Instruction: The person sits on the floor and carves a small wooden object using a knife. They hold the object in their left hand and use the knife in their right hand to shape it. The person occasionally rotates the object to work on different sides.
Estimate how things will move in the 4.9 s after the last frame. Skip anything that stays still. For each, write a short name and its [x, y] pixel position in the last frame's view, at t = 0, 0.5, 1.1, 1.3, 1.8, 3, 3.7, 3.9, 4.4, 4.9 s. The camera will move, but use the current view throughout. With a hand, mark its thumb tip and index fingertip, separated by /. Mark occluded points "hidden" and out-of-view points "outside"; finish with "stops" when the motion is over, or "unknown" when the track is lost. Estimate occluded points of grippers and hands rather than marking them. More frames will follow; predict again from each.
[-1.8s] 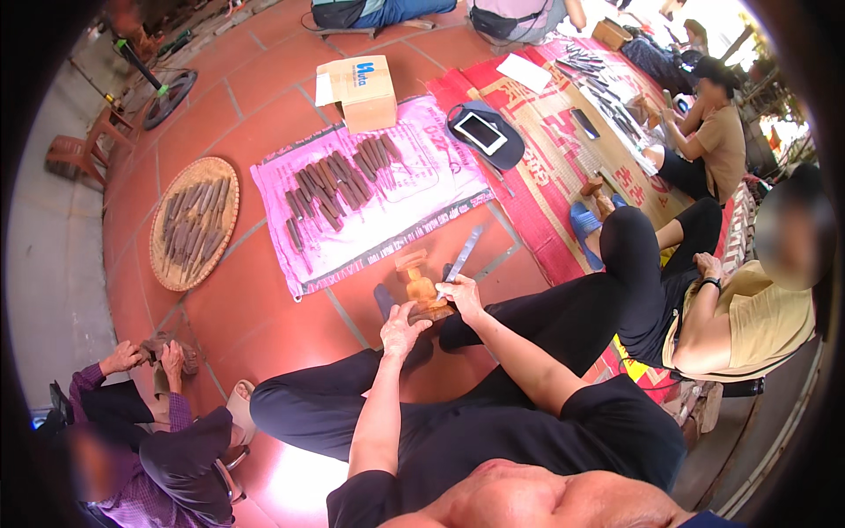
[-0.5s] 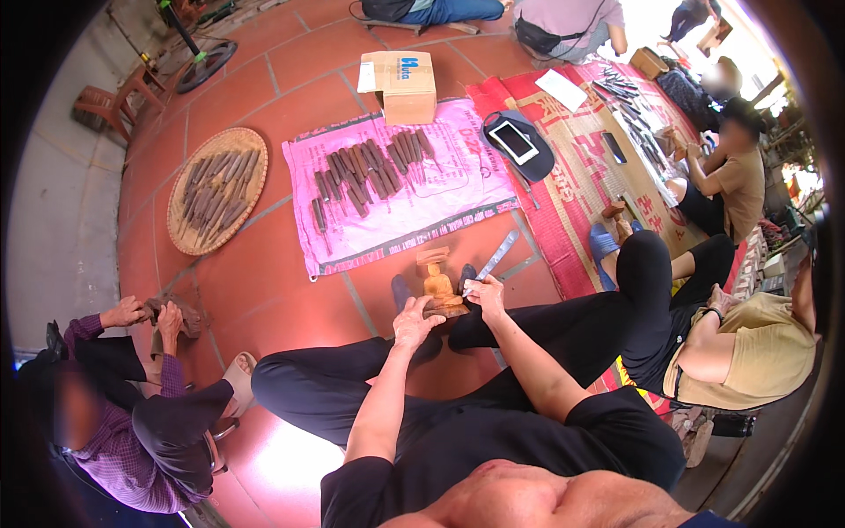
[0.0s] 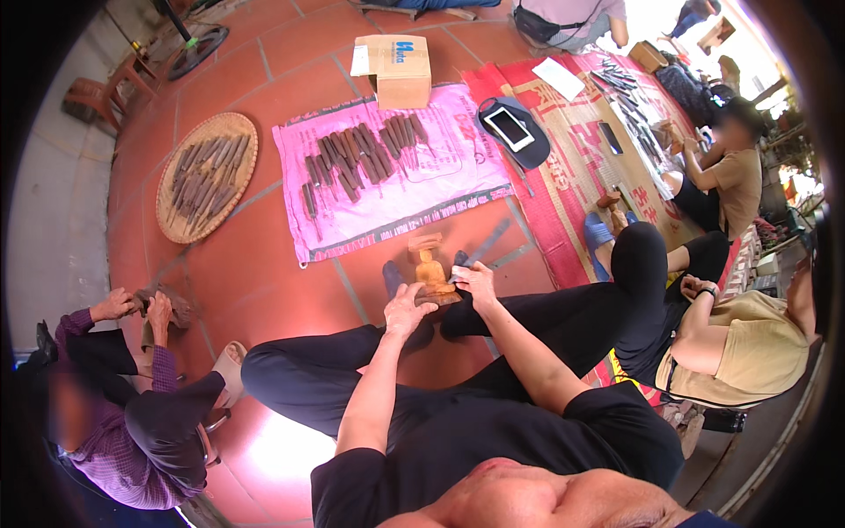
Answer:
right hand: [456, 267]/[460, 269] [455, 271]/[458, 271] [454, 273]/[459, 275] [459, 271]/[464, 273] [463, 266]/[468, 269] [449, 274]/[452, 272] [451, 274]/[455, 270] [439, 283]/[445, 276] [448, 273]/[450, 271] [445, 275]/[448, 271]

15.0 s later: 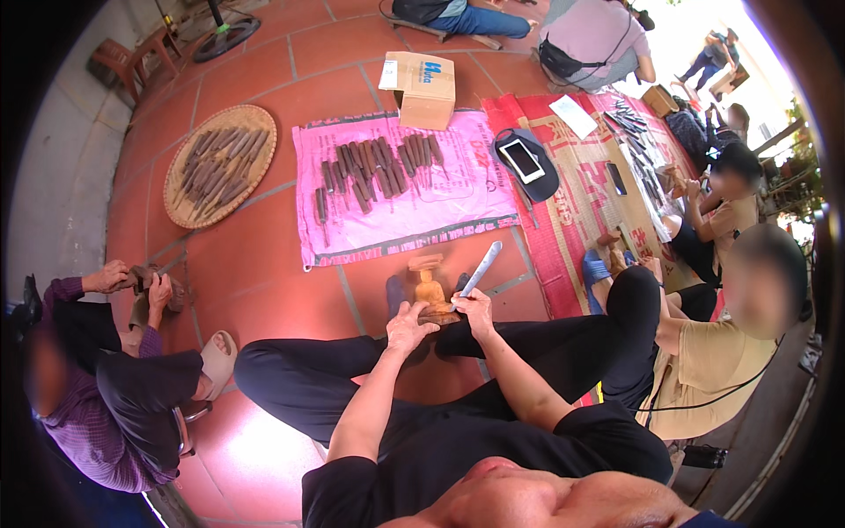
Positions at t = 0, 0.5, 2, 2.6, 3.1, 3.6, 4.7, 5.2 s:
flat steel carving knife: [478, 273] [490, 277] [480, 271] [469, 268] [483, 256] [491, 285] [493, 284] [484, 288]

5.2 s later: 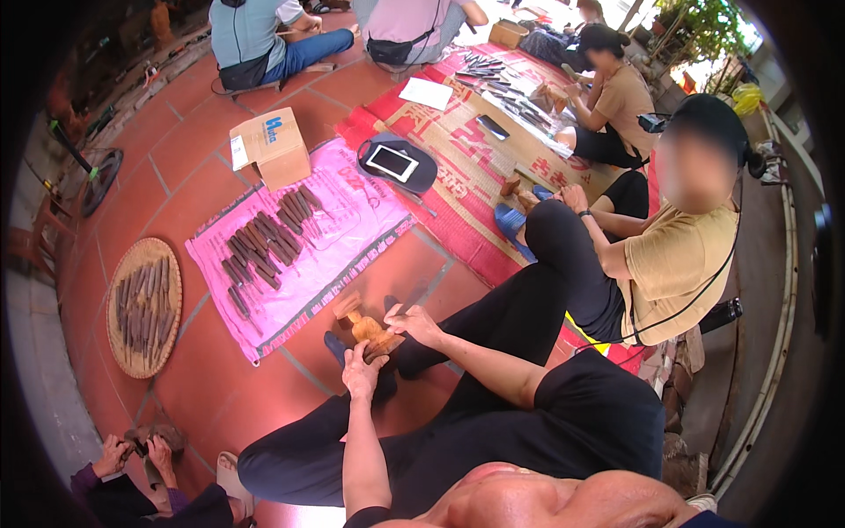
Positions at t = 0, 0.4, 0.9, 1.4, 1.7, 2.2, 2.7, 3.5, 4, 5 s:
flat steel carving knife: [411, 300] [415, 301] [416, 299] [417, 281] [426, 291] [415, 300] [419, 294] [409, 296] stops

